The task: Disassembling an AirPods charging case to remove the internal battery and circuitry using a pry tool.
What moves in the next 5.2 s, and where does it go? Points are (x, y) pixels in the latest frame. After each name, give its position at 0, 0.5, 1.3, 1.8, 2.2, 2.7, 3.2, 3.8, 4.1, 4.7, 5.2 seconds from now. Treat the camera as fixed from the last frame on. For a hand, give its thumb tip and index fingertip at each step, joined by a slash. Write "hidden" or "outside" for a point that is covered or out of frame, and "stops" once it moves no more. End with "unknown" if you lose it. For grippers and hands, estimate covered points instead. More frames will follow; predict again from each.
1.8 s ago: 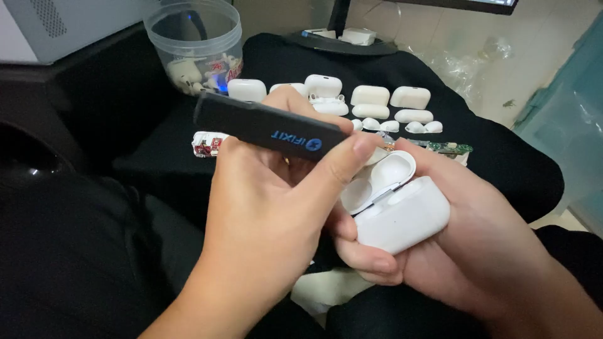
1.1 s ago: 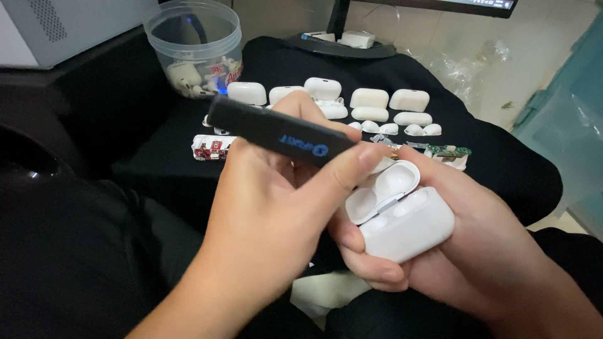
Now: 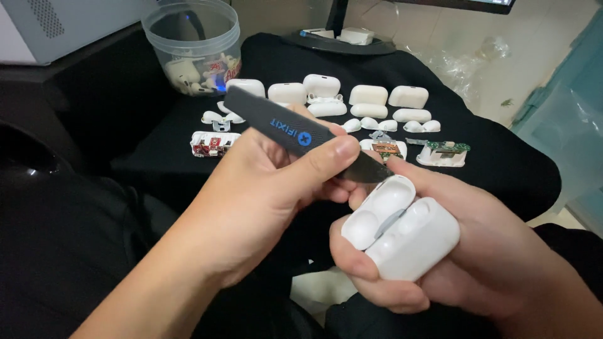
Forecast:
black iFixit pry tool: (303, 136) (312, 138) (310, 125) (265, 98) (270, 120) (325, 175) (281, 136) (308, 151) (287, 111) (293, 132) (252, 101)
white charging case body: (415, 240) (419, 260) (395, 244) (396, 212) (409, 190) (402, 197) (406, 191) (404, 194) (406, 206) (407, 223) (407, 201)
white inner lid liner: (378, 212) (379, 235) (362, 218) (373, 182) (396, 153) (398, 153) (395, 150) (395, 154) (389, 171) (380, 194) (391, 176)
white outer lid shell: (375, 209) (375, 233) (360, 216) (371, 179) (394, 150) (396, 150) (393, 146) (393, 150) (386, 167) (377, 189) (378, 172)
left hand: (354, 144)/(355, 147) (356, 151)/(364, 181) (349, 135)/(363, 182) (344, 121)/(326, 125) (352, 126)/(341, 145) (367, 159)/(336, 177) (366, 127)/(348, 138) (371, 145)/(325, 164) (354, 133)/(334, 156) (340, 142)/(317, 172) (295, 128)/(309, 107)
right hand: (383, 144)/(330, 215) (364, 167)/(367, 286) (368, 167)/(341, 212) (387, 140)/(318, 175) (404, 124)/(357, 136) (421, 123)/(351, 139) (407, 114)/(352, 125) (420, 120)/(363, 138) (396, 138)/(355, 160) (374, 147)/(341, 197) (409, 129)/(344, 150)

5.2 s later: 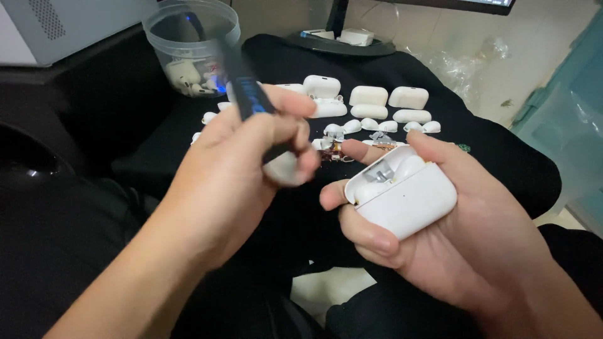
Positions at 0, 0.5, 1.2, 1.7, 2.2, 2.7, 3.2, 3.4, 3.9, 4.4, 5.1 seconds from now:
black iFixit pry tool: (253, 104) (341, 155) (397, 116) (473, 94) (467, 41) (379, 43) (439, 101) (440, 98) (394, 19) (365, 43) (373, 63)
white charging case body: (407, 202) (414, 218) (457, 182) (516, 170) (505, 174) (561, 115) (494, 130) (498, 128) (496, 130) (478, 90) (431, 137)
white inner lid liner: (391, 178) (397, 194) (452, 146) (463, 138) (475, 130) (487, 122) (462, 133) (469, 129) (465, 135) hidden hidden
white outer lid shell: (379, 173) (390, 175) (423, 154) (514, 138) (495, 139) (553, 88) hidden hidden hidden (465, 59) (417, 84)
left hand: (296, 130)/(310, 109) (376, 177)/(395, 183) (435, 168)/(434, 167) (440, 109)/(439, 104) (483, 72)/(455, 101) (410, 80)/(407, 101) (414, 134)/(417, 132) (413, 131)/(414, 129) (406, 46)/(397, 47) (413, 51)/(412, 56) (408, 77)/(401, 116)
right hand: (409, 131)/(344, 152) (405, 153)/(352, 170) (465, 117)/(422, 131) (559, 117)/(492, 112) (536, 118)/(469, 114) (565, 39)/(518, 78) (465, 140)/(464, 133) (474, 136)/(473, 127) (469, 140)/(461, 136) (500, 11)/(426, 45) (431, 57)/(385, 83)

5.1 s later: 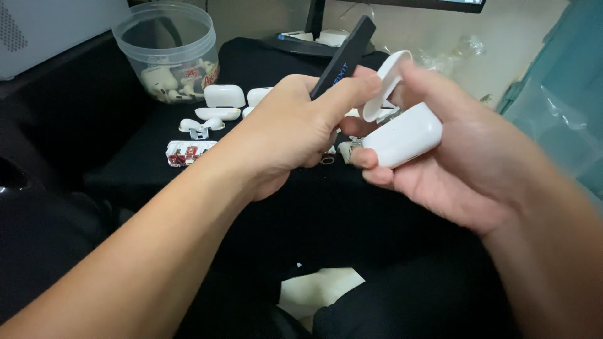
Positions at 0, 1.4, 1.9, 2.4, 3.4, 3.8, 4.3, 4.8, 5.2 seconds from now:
black iFixit pry tool: (341, 66) (289, 80) (282, 78) (287, 78) (292, 80) (300, 86) (303, 91) (294, 74) (324, 85)
white charging case body: (403, 137) (359, 103) (354, 101) (359, 103) (364, 108) (371, 114) (374, 121) (376, 98) (370, 151)
white outer lid shell: (386, 85) (454, 56) (436, 109) (436, 110) (437, 102) (439, 107) (434, 113) stops
left hand: (376, 79)/(373, 117) (342, 91)/(347, 104) (338, 85)/(341, 97) (345, 87)/(346, 102) (350, 92)/(350, 110) (359, 98)/(353, 116) (360, 104)/(356, 120) (371, 101)/(347, 106) (363, 94)/(370, 96)
right hand: (398, 58)/(356, 85) (460, 59)/(460, 48) (432, 113)/(432, 109) (435, 114)/(433, 112) (439, 115)/(433, 102) (444, 118)/(433, 106) (432, 119)/(420, 112) (430, 36)/(352, 98) (385, 104)/(330, 110)

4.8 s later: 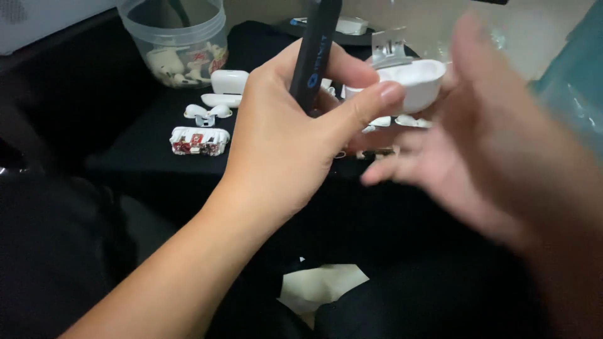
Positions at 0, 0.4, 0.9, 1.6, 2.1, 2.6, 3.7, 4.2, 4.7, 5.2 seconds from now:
black iFixit pry tool: (314, 57) (345, 71) (318, 25) (315, 73) (346, 61) (347, 62) (420, 130) (372, 91) (308, 23) (367, 29)
white charging case body: (403, 87) (391, 145) (452, 107) (422, 132) (417, 130) (417, 130) (457, 120) (434, 136) (428, 133) (423, 139)
white outer lid shell: (457, 108) (470, 107) hidden hidden hidden hidden hidden hidden hidden hidden
left hand: (399, 89)/(370, 95) (390, 82)/(393, 86) (327, 35)/(362, 62) (324, 40)/(332, 51) (379, 67)/(364, 51) (380, 67)/(360, 66) (442, 114)/(427, 135) (409, 95)/(394, 93) (351, 17)/(338, 45) (372, 31)/(341, 49)
right hand: (470, 19)/(373, 87) (412, 94)/(349, 99) (454, 102)/(417, 91) (447, 99)/(398, 100) (417, 120)/(392, 94) (411, 126)/(391, 95) (417, 129)/(417, 142) (421, 132)/(400, 125) (436, 110)/(408, 94) (409, 124)/(381, 157)

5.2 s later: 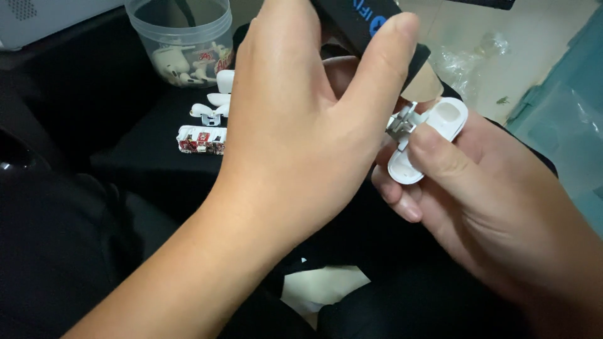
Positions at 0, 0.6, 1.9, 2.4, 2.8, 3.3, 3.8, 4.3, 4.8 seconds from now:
black iFixit pry tool: (377, 28) (372, 26) (372, 61) (373, 63) (399, 82) (437, 164) (381, 72) (391, 58) (436, 148)
white charging case body: (429, 139) (419, 140) (426, 161) (432, 154) (456, 147) (467, 125) (435, 155) (457, 135) (480, 129)
left hand: (381, 30)/(350, 48) (390, 34)/(364, 40) (414, 74)/(395, 62) (418, 74)/(391, 73) (448, 104)/(420, 92) (454, 137)/(450, 145) (428, 84)/(404, 86) (445, 72)/(418, 70) (481, 113)/(444, 147)
right hand: (416, 124)/(385, 158) (414, 120)/(395, 131) (442, 103)/(372, 109) (428, 94)/(355, 89) (412, 98)/(337, 69) (443, 110)/(432, 122) (426, 104)/(365, 96) (451, 83)/(396, 77) (447, 112)/(399, 98)

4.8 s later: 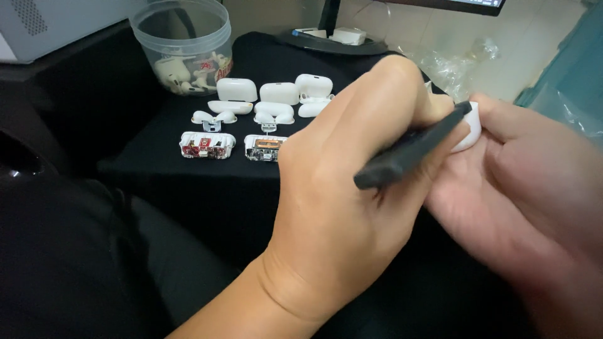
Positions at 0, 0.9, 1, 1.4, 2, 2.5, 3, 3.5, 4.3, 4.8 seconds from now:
black iFixit pry tool: (415, 146) (428, 184) (430, 188) (326, 9) (375, 25) (392, 61) (349, 91) (356, 73) (351, 80) (381, 106)
white charging case body: (465, 130) (467, 126) (468, 127) (452, 131) (427, 140) (429, 166) (434, 173) (431, 166) (438, 170) (423, 142)
left hand: (450, 114)/(423, 145) (425, 136)/(453, 139) (423, 136)/(459, 138) (401, 55)/(345, 68) (383, 48)/(340, 27) (422, 98)/outside (383, 89)/(367, 85) (400, 89)/(366, 75) (380, 71)/(363, 72) (463, 164)/(420, 112)
right hand: (434, 115)/(389, 103) (424, 113)/(454, 113) (418, 117)/(435, 100) (473, 79)/(427, 118) (422, 96)/(385, 125) (431, 136)/(430, 165) (418, 143)/(395, 165) (420, 135)/(421, 155) (428, 122)/(410, 180) (443, 94)/(378, 116)

